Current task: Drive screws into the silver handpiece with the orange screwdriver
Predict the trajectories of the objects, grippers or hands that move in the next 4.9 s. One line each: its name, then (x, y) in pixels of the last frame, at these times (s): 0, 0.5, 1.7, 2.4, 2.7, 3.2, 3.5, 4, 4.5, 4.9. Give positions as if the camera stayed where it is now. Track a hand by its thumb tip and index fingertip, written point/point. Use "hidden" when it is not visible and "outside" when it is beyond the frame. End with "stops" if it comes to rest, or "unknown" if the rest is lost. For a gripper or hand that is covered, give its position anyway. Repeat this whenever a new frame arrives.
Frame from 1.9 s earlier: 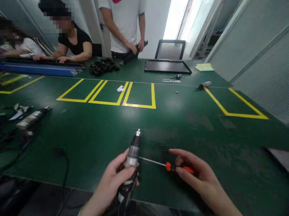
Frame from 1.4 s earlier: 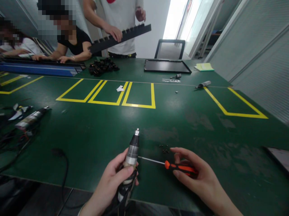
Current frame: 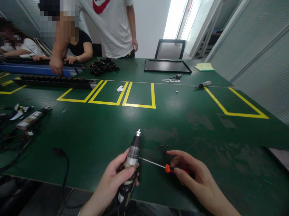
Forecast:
right hand: (173, 166)/(165, 155) (173, 169)/(168, 156) (172, 165)/(169, 161) (169, 167)/(167, 164) (169, 168)/(169, 166) (171, 165)/(168, 168) (172, 167)/(170, 165) (173, 161)/(170, 173) (172, 168)/(169, 159) (170, 164)/(170, 175)

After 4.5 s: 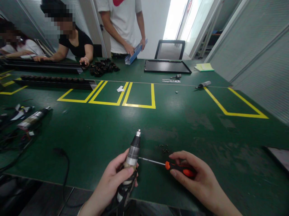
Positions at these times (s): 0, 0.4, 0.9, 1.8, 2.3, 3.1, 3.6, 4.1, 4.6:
right hand: (172, 167)/(169, 159) (170, 163)/(170, 174) (173, 170)/(173, 169) (171, 170)/(173, 170) (169, 167)/(170, 174) (169, 167)/(169, 177) (169, 172)/(171, 172) stops

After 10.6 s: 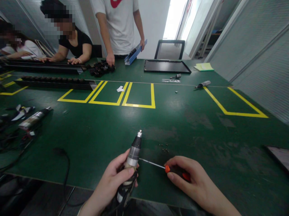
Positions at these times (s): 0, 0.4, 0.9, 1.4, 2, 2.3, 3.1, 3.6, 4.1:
right hand: (168, 171)/(166, 172) (169, 168)/(168, 172) (169, 165)/(168, 174) (167, 169)/(170, 176) (169, 166)/(169, 176) (170, 170)/(172, 171) (169, 171)/(170, 171) (168, 168)/(165, 164) (172, 162)/(168, 163)

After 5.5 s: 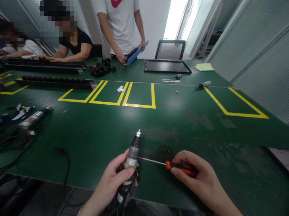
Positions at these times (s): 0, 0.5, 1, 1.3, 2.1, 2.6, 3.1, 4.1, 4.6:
right hand: (171, 165)/(174, 166) (170, 162)/(170, 175) (171, 168)/(170, 170) (170, 164)/(171, 175) (170, 168)/(166, 156) (172, 169)/(169, 161) (173, 162)/(165, 162) (174, 164)/(166, 163) (174, 171)/(168, 161)

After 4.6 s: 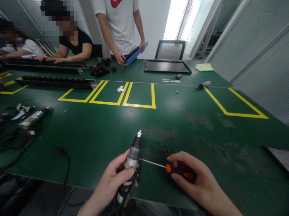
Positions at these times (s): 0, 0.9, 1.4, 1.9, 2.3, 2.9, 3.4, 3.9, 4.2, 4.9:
right hand: (174, 171)/(168, 161) (174, 170)/(168, 161) (174, 162)/(164, 159) (171, 170)/(167, 160) (172, 162)/(173, 177) (170, 167)/(171, 173) (172, 164)/(176, 170) (172, 162)/(170, 170) (174, 170)/(170, 165) (174, 169)/(168, 160)

